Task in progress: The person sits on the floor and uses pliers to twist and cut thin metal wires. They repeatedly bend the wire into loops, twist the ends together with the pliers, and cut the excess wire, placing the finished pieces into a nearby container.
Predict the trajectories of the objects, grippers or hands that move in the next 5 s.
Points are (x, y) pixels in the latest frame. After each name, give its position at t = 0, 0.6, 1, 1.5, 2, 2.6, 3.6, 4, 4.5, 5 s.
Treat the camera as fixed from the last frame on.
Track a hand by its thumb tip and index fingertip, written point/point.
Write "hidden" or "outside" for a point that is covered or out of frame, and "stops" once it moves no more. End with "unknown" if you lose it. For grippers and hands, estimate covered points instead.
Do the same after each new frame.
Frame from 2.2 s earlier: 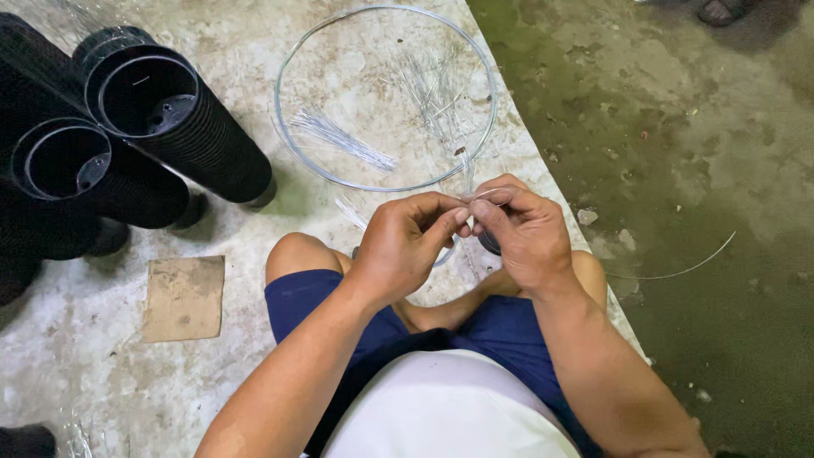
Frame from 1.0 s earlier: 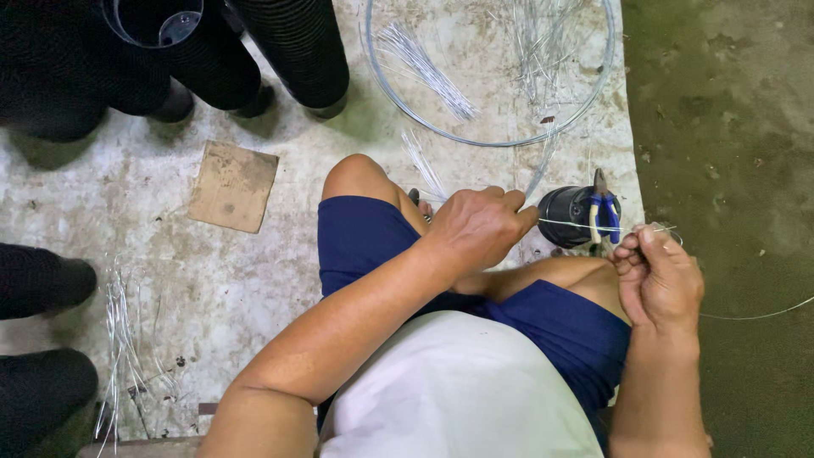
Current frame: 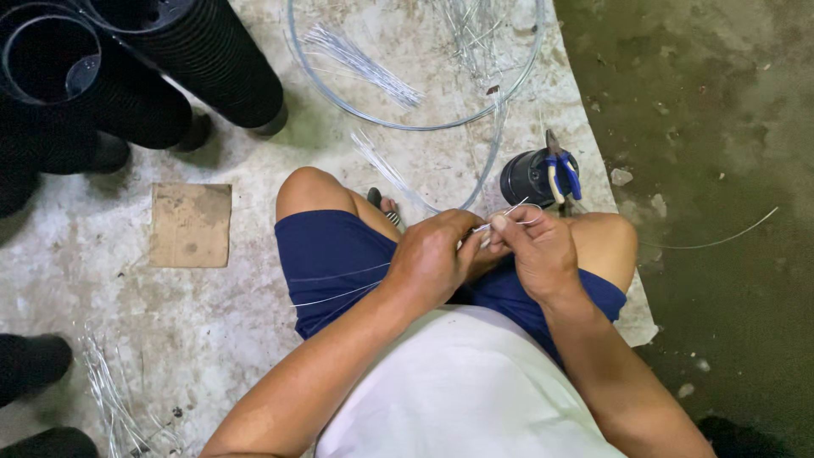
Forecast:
thin wire strands with a looped end: (476, 230) (477, 228) (474, 235) (474, 234) (479, 242) (484, 232) (490, 227) (496, 246) (486, 231) (486, 231)
left hand: (479, 238)/(479, 228) (469, 238)/(473, 222) (467, 242)/(470, 231) (469, 241)/(473, 229) (469, 249)/(475, 243) (480, 232)/(481, 222) (482, 231)/(485, 220) (485, 253)/(491, 243) (484, 240)/(486, 229) (477, 235)/(479, 223)
right hand: (500, 221)/(495, 224) (484, 231)/(478, 230) (496, 226)/(487, 221) (494, 228)/(492, 224) (510, 238)/(507, 236) (503, 248)/(501, 238) (502, 245)/(508, 240) (518, 233)/(515, 227) (500, 246)/(494, 241) (497, 246)/(506, 239)

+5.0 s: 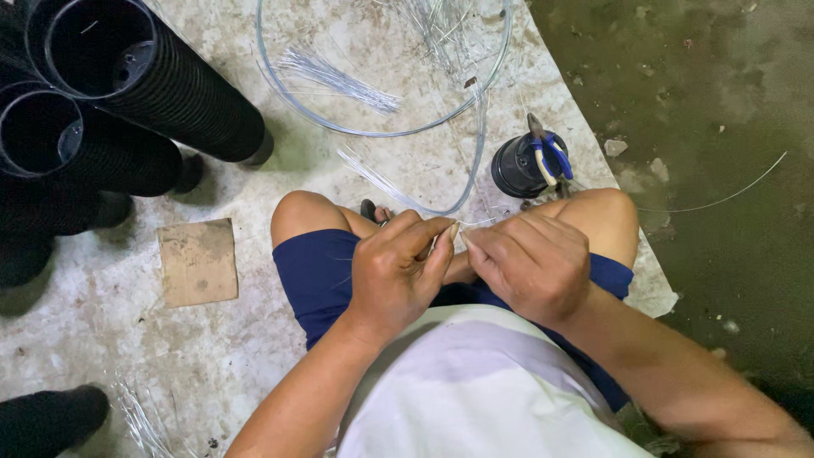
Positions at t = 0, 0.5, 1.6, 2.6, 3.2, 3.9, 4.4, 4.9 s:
thin wire strands with a looped end: (457, 229) (459, 250) (456, 246) (467, 259) (468, 253) (482, 282) (393, 271) (481, 237)
left hand: (449, 233)/(448, 222) (450, 256)/(461, 247) (450, 254)/(449, 243) (460, 272)/(463, 257) (464, 271)/(460, 258) (472, 308)/(478, 291) (465, 308)/(470, 297) (478, 275)/(478, 249)
right hand: (470, 242)/(476, 234) (475, 235)/(469, 238) (479, 260)/(479, 238) (481, 248)/(472, 254) (483, 261)/(483, 247) (502, 292)/(504, 296) (519, 277)/(518, 272) unknown

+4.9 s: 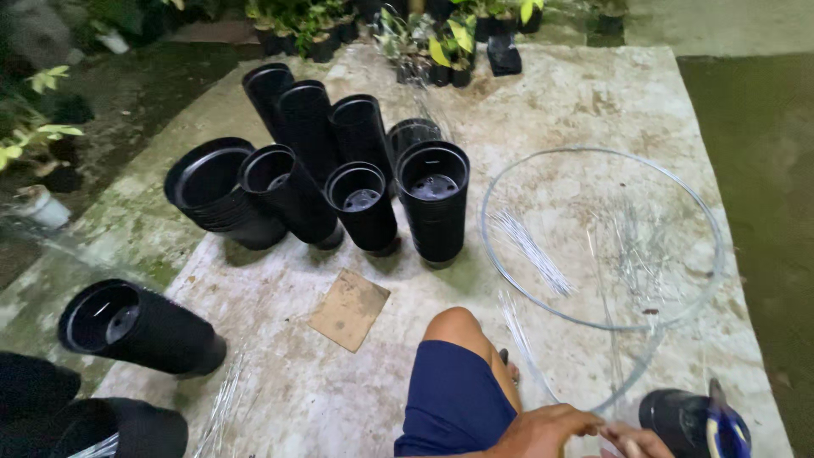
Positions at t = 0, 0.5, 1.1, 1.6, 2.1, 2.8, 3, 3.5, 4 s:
thin wire strands with a looped end: (608, 413) (605, 392) (669, 309) (645, 309) (637, 326) (641, 320) stops
pliers with blue and cream handles: (724, 421) (724, 421) (715, 370) (618, 403) (613, 406) (609, 404) (611, 407) (611, 411) (616, 413)
left hand: (591, 449)/(600, 424) (589, 405)/(591, 406) (589, 357)/(595, 342) (572, 354)/(573, 341) (574, 365)/(572, 354) (572, 361)/(572, 356) (574, 363)/(572, 359) (571, 366)/(576, 376) (572, 361)/(580, 374)

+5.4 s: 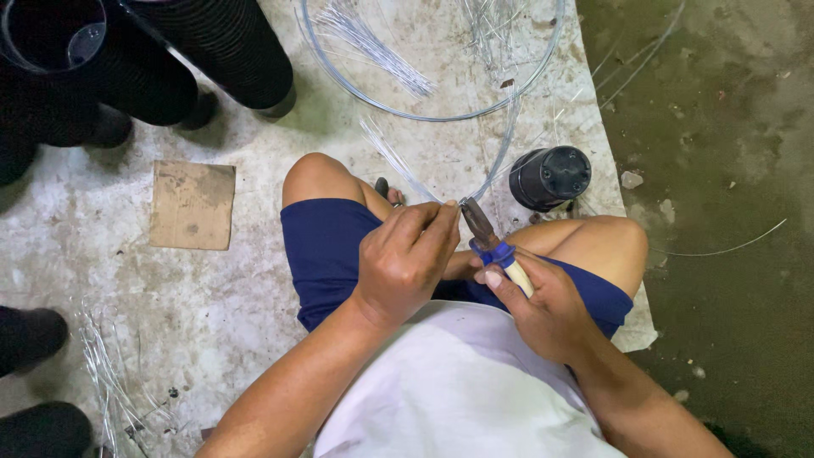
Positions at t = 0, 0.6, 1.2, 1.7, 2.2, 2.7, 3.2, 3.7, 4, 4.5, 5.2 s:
thin wire strands with a looped end: (524, 148) (534, 171) (574, 202) (554, 180) (551, 179) (546, 175) (540, 165) (544, 160) (543, 157) (540, 155) (548, 160)
pliers with blue and cream handles: (495, 251) (505, 260) (602, 215) (590, 233) (507, 264) stops
left hand: (453, 224)/(453, 203) (452, 225)/(453, 207) (476, 250)/(482, 230) (464, 237)/(467, 216) (459, 235)/(464, 204) (457, 234)/(463, 203) (461, 229)/(463, 205) (461, 225)/(464, 204) stops
right hand: (488, 277)/(478, 265) (506, 290)/(492, 288) (542, 247)/(544, 245) (541, 244)/(537, 249) (498, 290)/(493, 282) (495, 286)/(494, 271) (494, 282)/(495, 270) (493, 282)/(485, 265) (492, 280)/(488, 263) (494, 275)/(498, 258) (497, 286)/(491, 275)

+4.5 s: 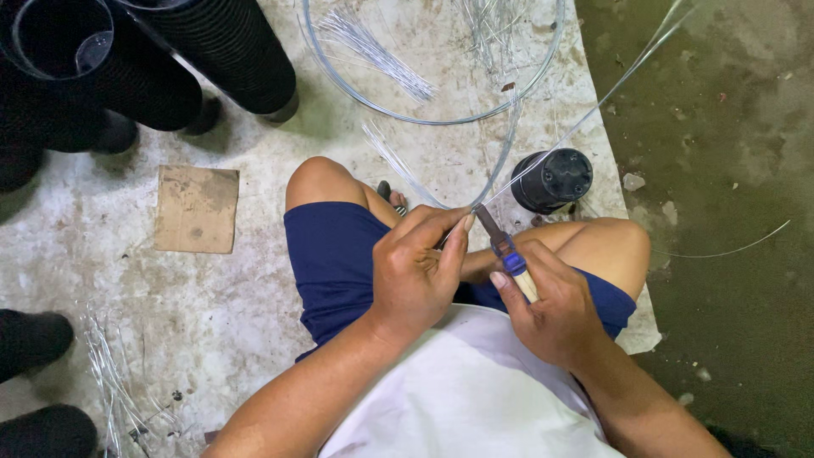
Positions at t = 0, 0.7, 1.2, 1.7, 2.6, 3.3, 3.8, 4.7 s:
thin wire strands with a looped end: (541, 159) (548, 164) (553, 185) (548, 186) (544, 183) (538, 170) (537, 169) (533, 166)
pliers with blue and cream handles: (509, 257) (510, 261) (503, 269) (506, 273) (496, 274) (493, 274) (494, 277) (499, 263)
right hand: (496, 278)/(501, 260) (500, 288)/(493, 278) (513, 295)/(491, 301) (519, 298)/(505, 316) (505, 301)/(483, 306) (508, 301)/(491, 315) (509, 299)/(491, 318) (497, 291)/(490, 278)

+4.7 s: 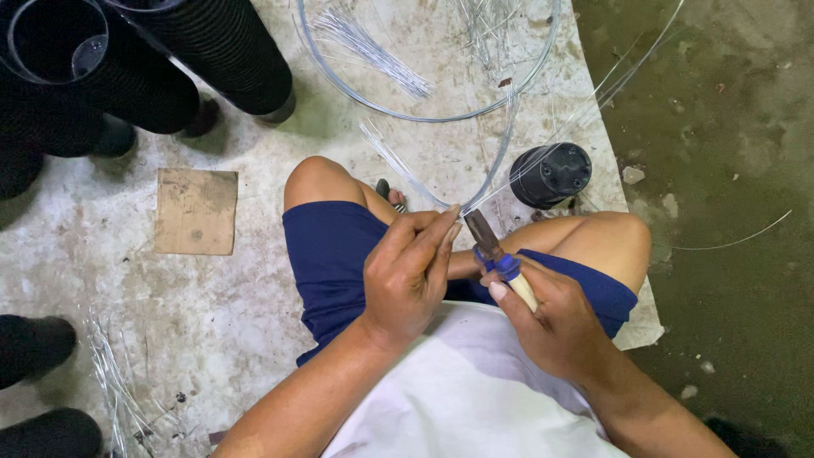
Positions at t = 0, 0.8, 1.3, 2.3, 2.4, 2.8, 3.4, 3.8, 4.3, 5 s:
thin wire strands with a looped end: (532, 163) (518, 157) (517, 158) (514, 151) (515, 151) (514, 157) (517, 151) (482, 165) (522, 185) (503, 201)
pliers with blue and cream handles: (499, 261) (495, 260) (495, 262) (489, 261) (489, 261) (486, 262) (501, 247) (552, 183) (575, 161) (578, 170)
left hand: (453, 228)/(454, 204) (451, 233)/(449, 206) (450, 232)/(449, 221) (451, 222)/(455, 232) (450, 221)/(458, 232) (447, 221)/(457, 236) (448, 222)/(462, 232) (437, 219)/(453, 222) (451, 233)/(457, 232) (459, 245)/(457, 246)
right hand: (497, 289)/(490, 276) (490, 284)/(491, 274) (491, 284)/(489, 265) (487, 279)/(487, 259) (488, 279)/(486, 259) (486, 279)/(482, 259) (502, 259)/(498, 246) (543, 198)/(551, 198) (555, 184)/(574, 172) (481, 216)/(467, 216)

